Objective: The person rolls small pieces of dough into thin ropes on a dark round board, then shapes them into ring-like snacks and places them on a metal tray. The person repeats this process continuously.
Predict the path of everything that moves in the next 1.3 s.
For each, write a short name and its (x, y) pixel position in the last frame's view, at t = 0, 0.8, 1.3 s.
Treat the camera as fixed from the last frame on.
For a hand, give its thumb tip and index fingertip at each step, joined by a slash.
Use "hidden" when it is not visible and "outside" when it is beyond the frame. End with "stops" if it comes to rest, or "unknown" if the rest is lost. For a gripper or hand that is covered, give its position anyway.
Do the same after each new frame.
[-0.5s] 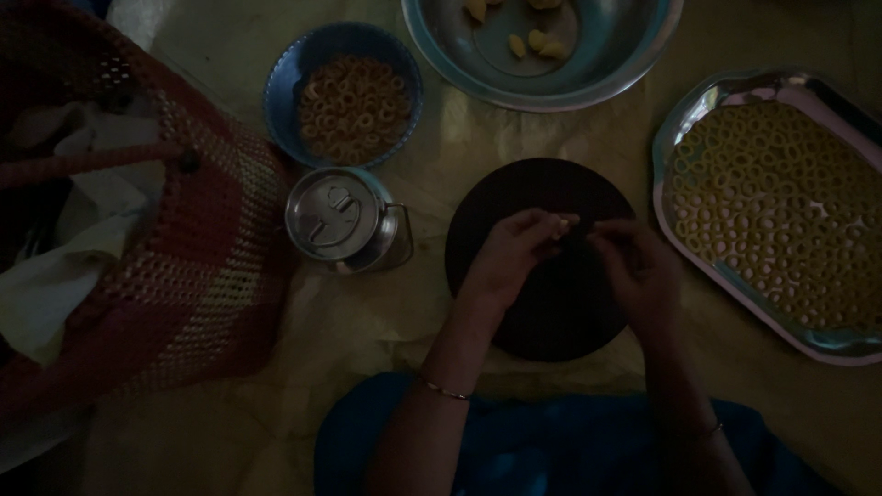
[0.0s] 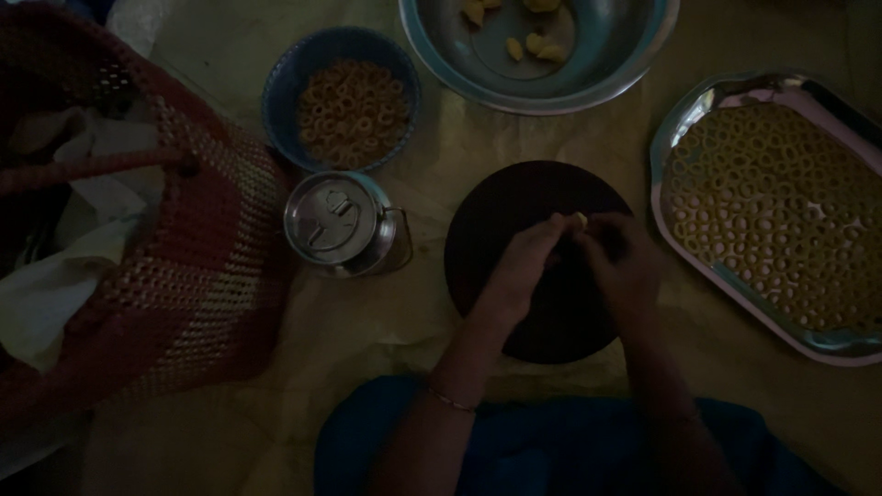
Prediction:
small yellow dough ring: (580, 220) (687, 257) (739, 275)
left hand: (558, 218)/(579, 222) (572, 241)/(575, 235) (566, 238)/(569, 230)
right hand: (582, 237)/(595, 219) (734, 248)/(745, 250) (735, 273)/(743, 267)

